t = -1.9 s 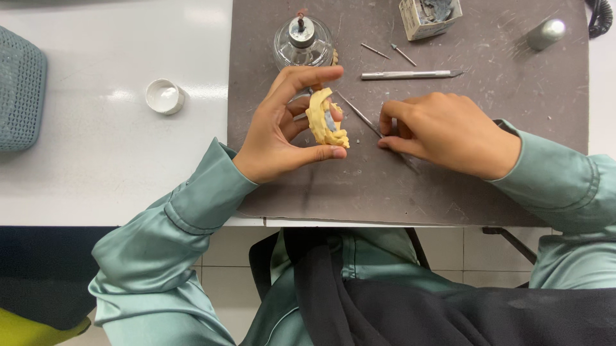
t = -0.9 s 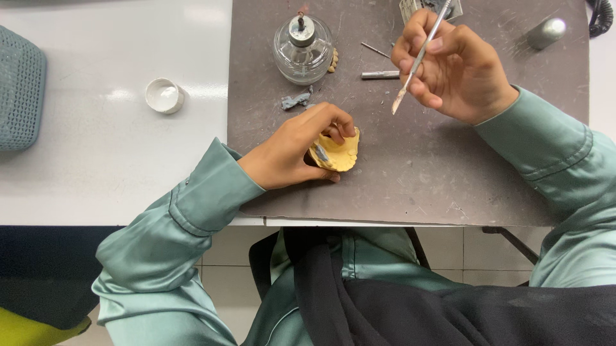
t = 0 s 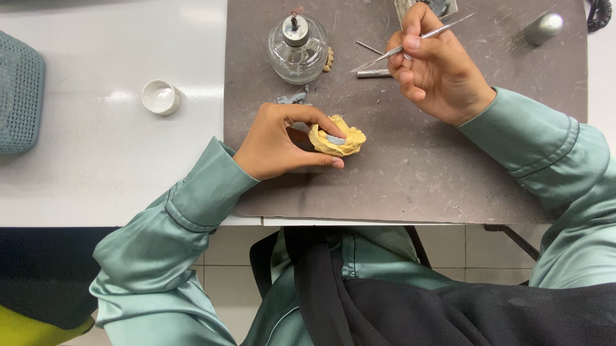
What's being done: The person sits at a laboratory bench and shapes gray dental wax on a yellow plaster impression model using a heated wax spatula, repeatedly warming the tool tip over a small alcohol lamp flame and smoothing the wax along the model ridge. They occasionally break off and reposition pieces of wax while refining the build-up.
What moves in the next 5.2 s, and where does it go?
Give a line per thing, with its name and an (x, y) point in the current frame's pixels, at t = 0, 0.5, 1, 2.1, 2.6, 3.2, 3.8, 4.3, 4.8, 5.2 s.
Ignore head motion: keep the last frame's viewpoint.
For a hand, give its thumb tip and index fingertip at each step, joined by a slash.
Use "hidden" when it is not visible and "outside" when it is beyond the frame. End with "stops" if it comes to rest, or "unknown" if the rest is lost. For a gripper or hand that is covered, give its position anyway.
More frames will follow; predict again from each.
yellow plaster dental model: (338, 137) (338, 136) (332, 111) (272, 95) stops
metal wax spatula: (412, 43) (399, 42) (369, 72) (337, 30) (337, 15) (319, 10) (312, 11) (322, 33) (316, 26) (312, 19)
large gray wax piece: (292, 98) (292, 98) (292, 98) (292, 98) (261, 57) outside outside outside outside outside
left hand: (337, 165)/(339, 136) (338, 167)/(343, 138) (332, 154)/(334, 120) (264, 59)/(256, 47) (242, 58)/(233, 46) outside outside (225, 15)/outside (224, 16)/outside (215, 9)/outside
right hand: (412, 40)/(417, 42) (401, 39)/(400, 33) (367, 81)/(360, 72) (350, 70)/(319, 18) (348, 59)/outside (336, 56)/outside (334, 54)/outside (342, 66)/(304, 15) (338, 63)/(296, 9) (334, 59)/(292, 3)

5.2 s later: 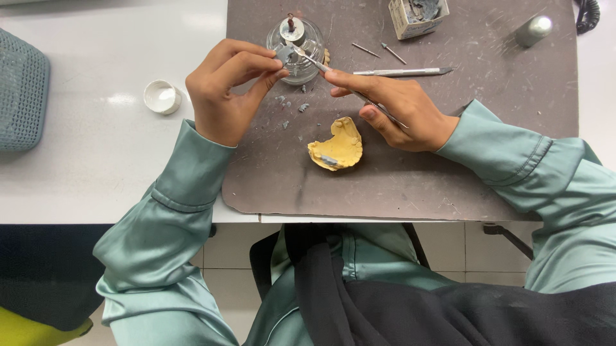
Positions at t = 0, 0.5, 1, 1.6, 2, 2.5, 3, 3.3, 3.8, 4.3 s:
metal wax spatula: (346, 84) (343, 49) (338, 46) (333, 55) (333, 52) (326, 42) (327, 49) (328, 48) (322, 33) (319, 14)
large gray wax piece: (284, 54) (259, 23) (261, 23) (254, 12) (252, 9) outside outside outside outside outside
left hand: (280, 71)/(276, 61) (262, 45)/(251, 31) (265, 44)/(252, 33) (258, 37)/(244, 25) (257, 35)/(242, 22) (245, 23)/(229, 8) (245, 26)/(230, 11) (247, 25)/(233, 9) (234, 13)/outside outside
right hand: (359, 107)/(334, 74) (356, 83)/(332, 35) (352, 79)/(327, 30) (349, 87)/(317, 38) (349, 82)/(316, 34) (343, 73)/(312, 24) (344, 78)/(309, 32) (344, 81)/(311, 32) (347, 67)/(303, 20) (351, 51)/outside

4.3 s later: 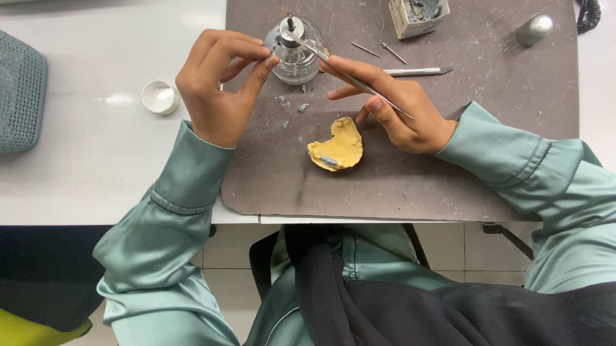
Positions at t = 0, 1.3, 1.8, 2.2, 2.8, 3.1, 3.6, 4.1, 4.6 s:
metal wax spatula: (348, 75) (336, 68) (338, 65) (339, 63) (347, 91) (343, 90) (343, 95) (346, 79) (346, 82)
large gray wax piece: (271, 40) (261, 19) (263, 18) (264, 16) (279, 47) (276, 44) (278, 50) stops
left hand: (273, 58)/(264, 50) (266, 41)/(251, 29) (267, 42)/(253, 29) (266, 38)/(253, 26) (284, 67)/(274, 59) (279, 64)/(270, 55) (281, 71)/(271, 60) stops
right hand: (371, 103)/(338, 58) (351, 95)/(320, 50) (356, 96)/(320, 46) (361, 93)/(322, 44) (364, 116)/(333, 73) (362, 116)/(332, 75) (362, 119)/(330, 79) (361, 106)/(337, 61) (360, 106)/(334, 64)

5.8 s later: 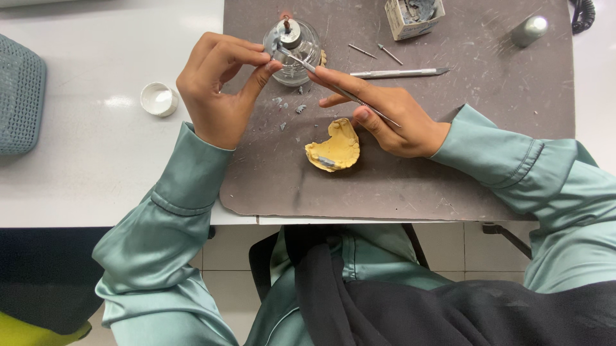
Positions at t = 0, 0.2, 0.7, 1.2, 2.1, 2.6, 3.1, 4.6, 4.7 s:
yellow plaster dental model: (336, 149) (336, 149) (336, 149) (343, 146) (338, 134) stops
metal wax spatula: (339, 87) (337, 83) (388, 69) (391, 97) (387, 105) (387, 107) (387, 107) (389, 102) (389, 101)
large gray wax piece: (271, 42) (267, 37) (266, 96) (286, 105) (322, 121) stops
left hand: (277, 65)/(264, 56) (270, 58)/(253, 49) (305, 110)/(293, 91) (334, 168)/(349, 114) (339, 163)/(334, 106) stops
right hand: (357, 116)/(324, 70) (358, 113)/(326, 68) (401, 72)/(377, 55) (383, 106)/(377, 102) (375, 113)/(375, 113) (374, 118)/(371, 117) (374, 118)/(371, 118) (378, 106)/(374, 112) (379, 106)/(375, 111)

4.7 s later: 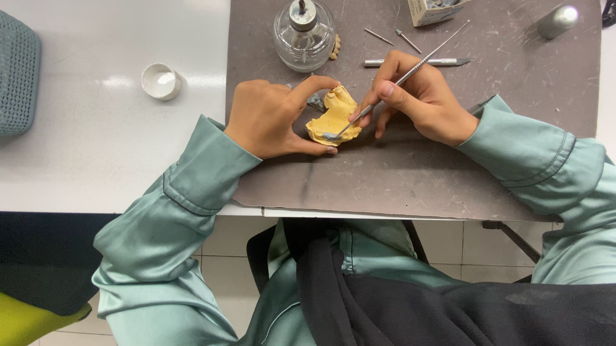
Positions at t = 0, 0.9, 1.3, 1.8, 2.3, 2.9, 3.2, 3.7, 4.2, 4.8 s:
metal wax spatula: (399, 82) (398, 85) (400, 82) (401, 78) (399, 82) (399, 98) (399, 98) (399, 98) (403, 103) (406, 141)
right hand: (386, 87)/(381, 94) (383, 94)/(377, 98) (386, 89)/(378, 96) (389, 83)/(380, 92) (386, 87)/(378, 92) (382, 111)/(376, 108) (383, 110)/(377, 108) (382, 109)/(376, 108) (377, 114)/(376, 113) (371, 154)/(371, 135)

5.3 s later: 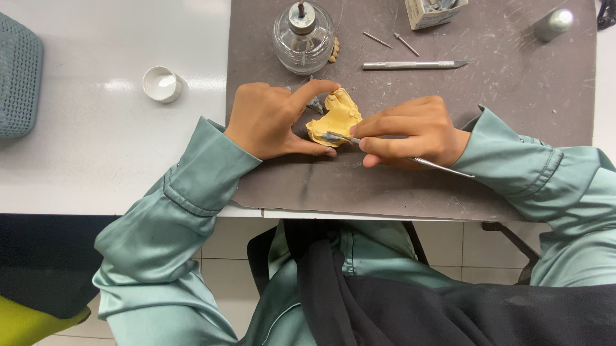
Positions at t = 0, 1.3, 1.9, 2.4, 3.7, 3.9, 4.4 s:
yellow plaster dental model: (335, 120) (356, 152) stops
metal wax spatula: (400, 155) (394, 94) (386, 93) (381, 101) (376, 106) (376, 107) (377, 113)
large gray wax piece: (315, 103) (327, 131) (336, 128) (320, 95) (323, 98) (322, 98) (324, 102)
left hand: (333, 158)/(332, 86) (329, 141)/(331, 126) (330, 132)/(326, 124) (319, 105)/(304, 103) (321, 104)/(309, 101) (320, 103)/(307, 101) (319, 107)/(310, 105)
right hand: (365, 167)/(368, 144) (411, 92)/(403, 95) (407, 105)/(385, 81) (406, 116)/(381, 89) (400, 118)/(374, 95) (400, 119)/(373, 96) (398, 124)/(372, 103)

